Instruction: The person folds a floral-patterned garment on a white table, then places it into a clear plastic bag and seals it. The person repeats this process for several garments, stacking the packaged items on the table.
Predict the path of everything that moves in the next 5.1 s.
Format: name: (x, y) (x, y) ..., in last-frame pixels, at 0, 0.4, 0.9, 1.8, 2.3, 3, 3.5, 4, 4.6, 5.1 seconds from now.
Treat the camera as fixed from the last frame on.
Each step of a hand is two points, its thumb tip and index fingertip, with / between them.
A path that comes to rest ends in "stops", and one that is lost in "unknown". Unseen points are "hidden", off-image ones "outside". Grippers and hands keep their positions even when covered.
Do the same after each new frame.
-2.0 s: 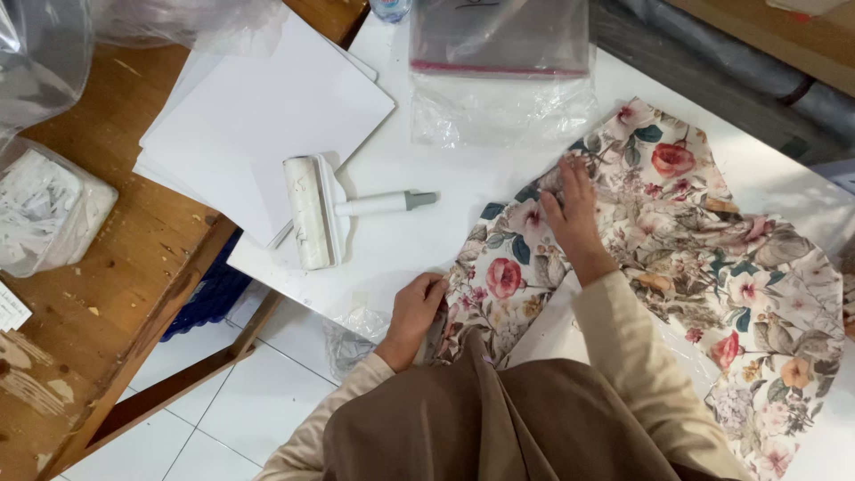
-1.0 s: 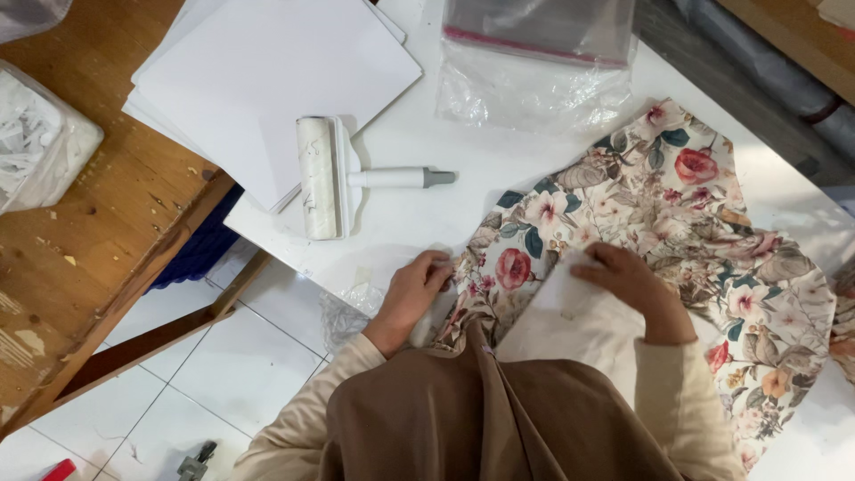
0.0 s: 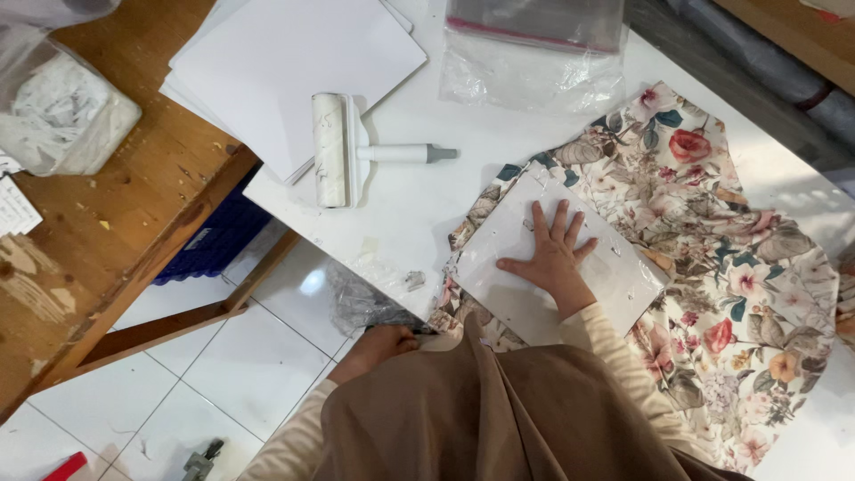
cream floral blouse: (675, 265) (669, 285) (685, 304) (679, 313) (671, 334) (665, 353) (651, 355) (664, 365) (648, 339) (665, 334)
white folding board: (558, 261) (556, 271) (568, 276) (583, 295) (583, 302) (593, 310) (597, 309) (620, 284) (615, 277) (612, 265)
left hand: (417, 336)/(415, 339) (408, 379)/(410, 368) (413, 253)/(408, 252) (496, 256)/(504, 249) (503, 252)/(505, 248) (511, 253)/(514, 249) (514, 258)/(516, 255) (512, 258)/(510, 256) (512, 259)/(509, 256) (510, 253)/(505, 247)
right hand: (499, 266)/(537, 203) (495, 273)/(531, 208) (493, 276)/(529, 212) (542, 273)/(545, 247) outside (458, 422)/(467, 399) (485, 408)/(479, 398) outside/(743, 445) outside outside

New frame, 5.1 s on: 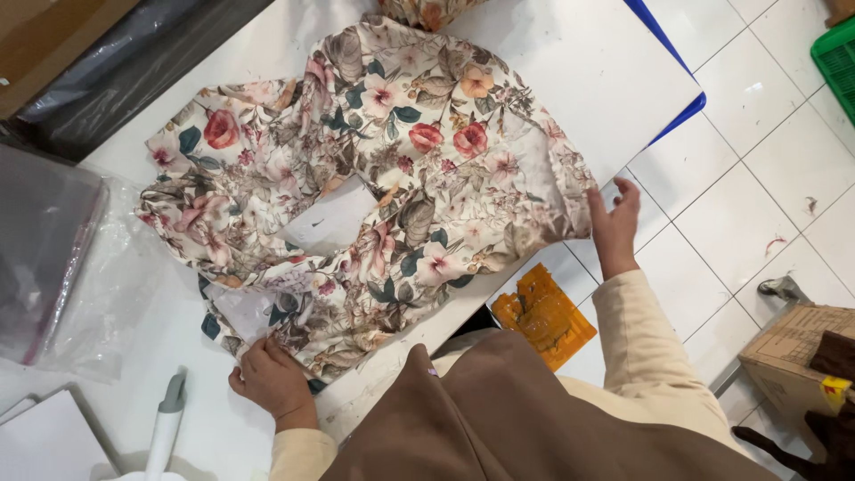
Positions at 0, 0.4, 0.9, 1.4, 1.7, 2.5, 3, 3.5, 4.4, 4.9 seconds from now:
cream floral blouse: (387, 207) (388, 211) (375, 226) (350, 233) (311, 193) (372, 208) (357, 211) (345, 200) (391, 265) (396, 254)
white folding board: (321, 227) (318, 231) (320, 249) (312, 253) (241, 318) (273, 284) (279, 280) (279, 280) (213, 349) (246, 399)
left hand: (270, 341)/(266, 341) (263, 343)/(263, 349) (261, 357)/(261, 357) (252, 363)/(247, 360) (245, 359)/(240, 359) (266, 364)/(255, 361) (175, 271)/(170, 265) (141, 201)/(136, 196) (246, 374)/(237, 361) (313, 168)/(306, 153)
right hand: (592, 198)/(614, 188) (617, 147)/(628, 147) (484, 156)/(482, 142) (200, 149)/(195, 148) (142, 272)/(150, 267) (512, 165)/(506, 143) (417, 67)/(412, 43) (361, 69)/(353, 56) (560, 209)/(545, 200) (546, 235)/(541, 220)

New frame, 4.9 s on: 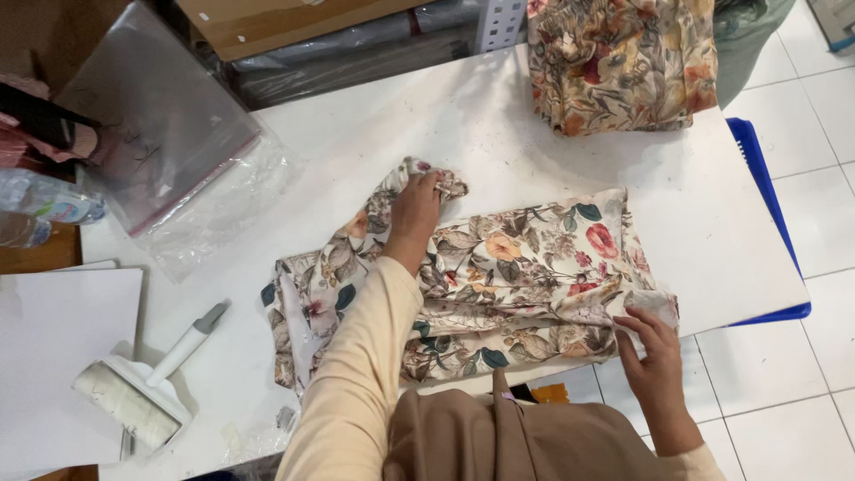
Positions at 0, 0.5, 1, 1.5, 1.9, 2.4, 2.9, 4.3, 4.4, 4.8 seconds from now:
cream floral blouse: (474, 287) (457, 326) (459, 348) (466, 326) (475, 305) (470, 301) (486, 292) (515, 267) (508, 258) (514, 281)
white folding board: (297, 327) (297, 327) (297, 327) (297, 327) (297, 327) (308, 350) (242, 358) (346, 300) stops
left hand: (439, 190)/(439, 176) (462, 431)/(459, 422) (374, 307)/(371, 256) (323, 319)/(326, 309) (333, 306)/(334, 294) (295, 327)/(288, 322) (169, 371)/(155, 376) (643, 292)/(648, 288) (631, 230)/(630, 213) (570, 207)/(578, 197)
right hand: (619, 330)/(618, 315) (528, 402)/(514, 377) outside (671, 396)/(623, 382) (599, 281)/(620, 256) (520, 294)/(535, 261) (532, 291)/(544, 262) (633, 301)/(699, 295) (625, 302)/(679, 285) (605, 294)/(610, 289)

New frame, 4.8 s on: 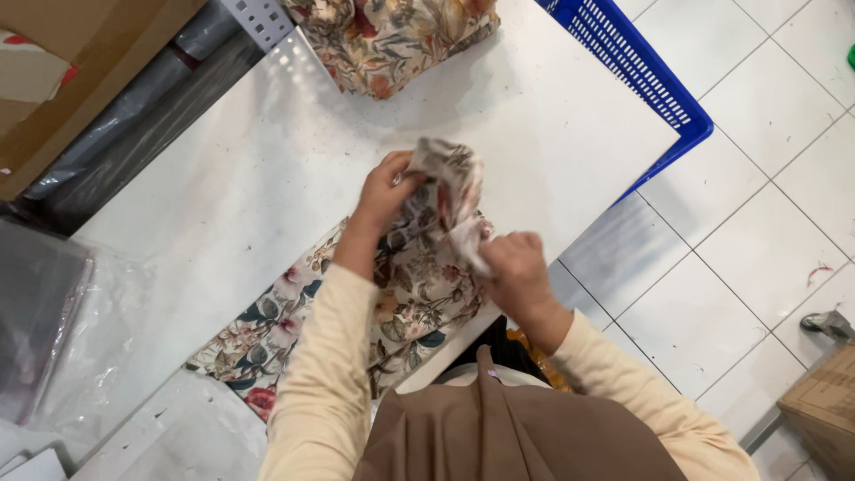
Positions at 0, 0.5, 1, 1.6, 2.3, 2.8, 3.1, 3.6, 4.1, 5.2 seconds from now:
cream floral blouse: (394, 287) (355, 312) (358, 324) (377, 301) (390, 279) (413, 255) (420, 253) (423, 251) (419, 245) (396, 238)
white folding board: (180, 434) (180, 434) (180, 434) outside (158, 427) stops
left hand: (418, 182)/(422, 166) (320, 228)/(316, 215) (266, 393)/(249, 379) (219, 406)/(201, 388) (252, 355)/(251, 339) (351, 187)/(337, 157) (381, 206)/(367, 182) (365, 193)/(368, 184) (374, 164)/(367, 152) (475, 219)/(483, 204)
right hand: (478, 259)/(477, 253) (428, 261)/(445, 217) (391, 338)/(379, 295) (375, 454)/(339, 433) (356, 417)/(346, 409) (497, 257)/(489, 251) (496, 233)/(497, 226) (459, 194)/(462, 173) (475, 240)/(472, 220) (470, 246)/(476, 247)

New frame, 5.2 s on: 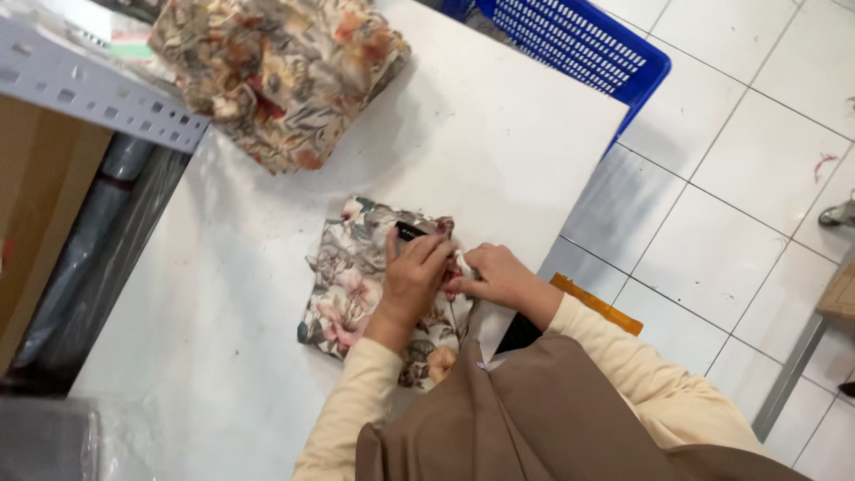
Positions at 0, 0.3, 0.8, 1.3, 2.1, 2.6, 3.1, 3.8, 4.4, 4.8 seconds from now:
cream floral blouse: (381, 290) (399, 293) (427, 265) (403, 282) (403, 282) (403, 282) (403, 282) (432, 289) (444, 271) (421, 300)
tan and orange floral pants: (281, 73) (281, 73) (281, 73) (270, 30) (275, 183) (236, 302) stops
cream floral pants: hidden hidden hidden hidden (247, 25) (247, 25) (239, 51) (506, 168) (394, 269) (394, 269)
left hand: (448, 260)/(451, 243) (391, 243)/(376, 217) (365, 185)/(324, 154) (287, 90)/(286, 45) (253, 266)/(290, 226) (302, 174)/(278, 132) (266, 119)/(271, 99) (389, 311)/(372, 278) (365, 272)/(332, 258) (360, 310)/(353, 295)
right hand: (453, 284)/(461, 278) (453, 254)/(467, 258) (478, 196)/(483, 187) (486, 176)/(481, 175) (286, 138)/(228, 169) (365, 113)/(339, 132) (338, 105)/(301, 130) (603, 116)/(569, 121) (490, 263)/(500, 254) (462, 292)/(472, 264)

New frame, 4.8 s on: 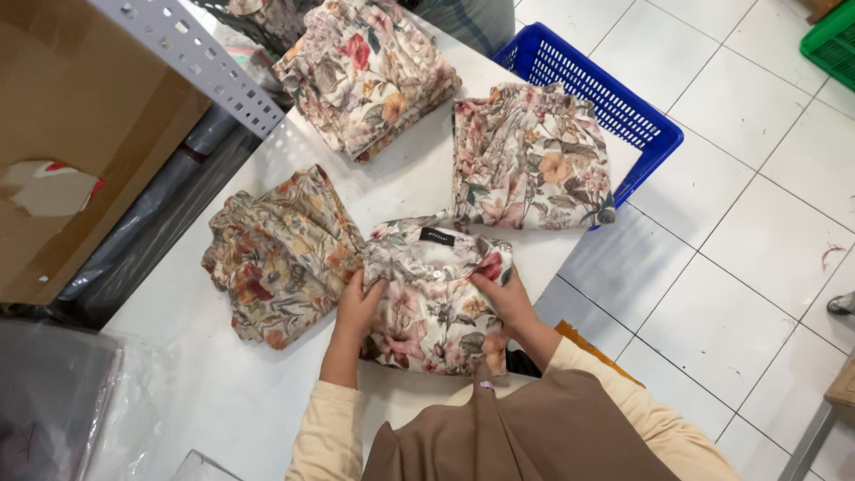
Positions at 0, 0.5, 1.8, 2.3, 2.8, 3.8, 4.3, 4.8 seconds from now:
cream floral blouse: (434, 297) (521, 160) (488, 204) (482, 204) (476, 204) (497, 191) (456, 224) (456, 224)
left hand: (382, 285)/(377, 273) (446, 157)/(444, 150) (462, 148)/(469, 126) (413, 197)/(408, 185) (401, 201)/(393, 187) (525, 271)/(530, 230) (412, 283)/(399, 256) (135, 437)/(118, 434)
right hand: (477, 279)/(488, 260) (578, 134)/(583, 107) (485, 135)/(485, 156) (448, 164)/(446, 130) (457, 150)/(456, 115) (572, 146)/(586, 128) (544, 211)/(556, 185) (421, 329)/(405, 323)

